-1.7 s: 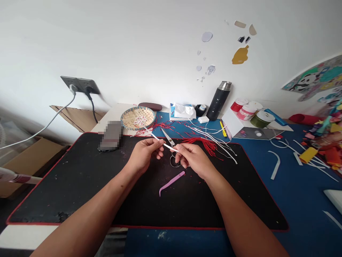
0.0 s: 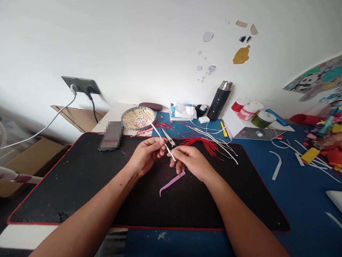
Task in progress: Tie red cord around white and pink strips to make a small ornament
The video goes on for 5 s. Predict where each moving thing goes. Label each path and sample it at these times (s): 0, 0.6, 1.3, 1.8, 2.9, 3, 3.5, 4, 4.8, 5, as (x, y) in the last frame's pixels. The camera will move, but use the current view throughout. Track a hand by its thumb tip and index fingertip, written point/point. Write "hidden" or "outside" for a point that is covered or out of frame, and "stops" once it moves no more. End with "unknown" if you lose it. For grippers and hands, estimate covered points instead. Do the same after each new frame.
white and pale pink strips: (165, 144) (166, 144) (168, 146) (168, 149) (172, 154) (173, 151) (173, 151) (173, 153) stops
left hand: (166, 141)/(167, 141) (169, 144)/(169, 145) (168, 144)/(171, 145) (171, 147)/(171, 150) (172, 147)/(172, 150) (172, 146)/(173, 148) (177, 148)/(174, 149) (178, 150)/(175, 151) (173, 150)/(174, 152) (174, 151)/(175, 153)
right hand: (171, 150)/(169, 157) (170, 152)/(170, 158) (169, 153)/(170, 161) (172, 148)/(172, 157) (174, 146)/(171, 152) (174, 146)/(173, 150) (174, 147)/(173, 154) stops

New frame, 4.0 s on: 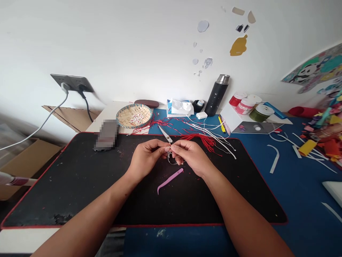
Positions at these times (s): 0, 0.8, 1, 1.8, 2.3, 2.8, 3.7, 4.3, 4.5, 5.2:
white and pale pink strips: (169, 150) (170, 151) (170, 151) (172, 151) (171, 151) (170, 151) (169, 158) (169, 158) (169, 158) (170, 155)
left hand: (174, 147)/(172, 148) (169, 147)/(171, 149) (170, 149)/(172, 151) (170, 143)/(171, 145) (168, 143)/(168, 143) (166, 143)/(166, 144) (167, 145)/(170, 144) (169, 147)/(170, 150) stops
right hand: (170, 145)/(172, 153) (170, 148)/(172, 152) (169, 147)/(172, 153) (169, 145)/(169, 153) (169, 146)/(170, 151) (169, 146)/(169, 155) (166, 152)/(166, 158) (166, 152)/(165, 158) (166, 151)/(165, 158) (171, 145)/(171, 147)

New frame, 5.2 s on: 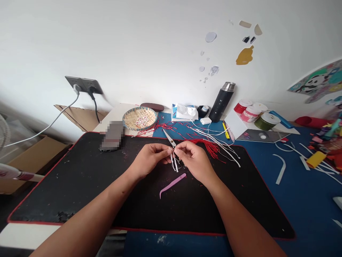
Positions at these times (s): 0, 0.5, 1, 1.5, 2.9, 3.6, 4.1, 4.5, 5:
left hand: (176, 150)/(174, 155) (177, 152)/(175, 156) (177, 151)/(175, 156) (178, 155)/(177, 160) (178, 150)/(178, 153) (178, 152)/(180, 145) (178, 153)/(183, 154) (179, 154)/(177, 162) (180, 154)/(177, 163)

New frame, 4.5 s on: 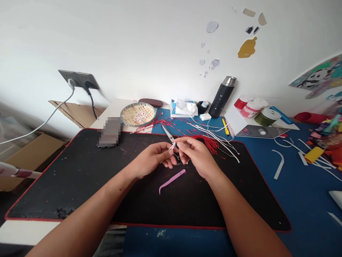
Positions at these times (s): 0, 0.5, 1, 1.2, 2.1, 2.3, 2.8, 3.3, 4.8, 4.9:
left hand: (178, 150)/(176, 158) (179, 150)/(176, 159) (176, 145)/(180, 158) (175, 145)/(178, 157) (177, 145)/(179, 147) (178, 145)/(180, 148) (177, 146)/(181, 147) (178, 150)/(182, 147) (180, 150)/(180, 137) (180, 149)/(181, 137)
right hand: (176, 142)/(173, 143) (173, 145)/(174, 147) (174, 144)/(175, 147) (174, 144)/(175, 146) (175, 143)/(175, 146) (174, 144)/(175, 147) (174, 144)/(176, 147) (174, 145)/(176, 148) stops

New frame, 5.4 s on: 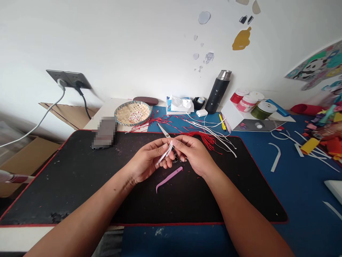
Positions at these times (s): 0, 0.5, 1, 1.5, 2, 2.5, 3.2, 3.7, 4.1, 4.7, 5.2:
white and pale pink strips: (167, 151) (166, 150) (171, 146) (171, 144) (170, 144) (170, 144) (172, 145) (170, 144) (171, 145) (170, 148) (168, 148)
left hand: (171, 145)/(176, 145) (172, 145)/(170, 149) (176, 149)/(168, 147) (172, 149)/(169, 148) (170, 151)/(167, 147) (167, 148)/(168, 145) (172, 149)/(169, 151) (170, 148)/(169, 148) stops
right hand: (172, 140)/(171, 146) (170, 140)/(168, 144) (174, 136)/(173, 141) (176, 135)/(175, 139) (177, 135)/(175, 139) (177, 134)/(176, 139) (177, 134)/(177, 139) (176, 135)/(175, 140) (175, 136)/(175, 141) (172, 138)/(172, 144) (171, 139)/(169, 144)

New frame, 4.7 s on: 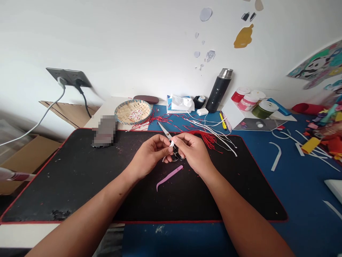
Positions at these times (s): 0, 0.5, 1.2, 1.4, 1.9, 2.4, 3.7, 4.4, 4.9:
left hand: (177, 148)/(169, 146) (176, 148)/(168, 145) (172, 140)/(170, 144) (171, 140)/(168, 143) (171, 140)/(170, 140) (172, 140)/(174, 142) (176, 145)/(174, 143) (175, 143)/(171, 135) (176, 144)/(171, 138)

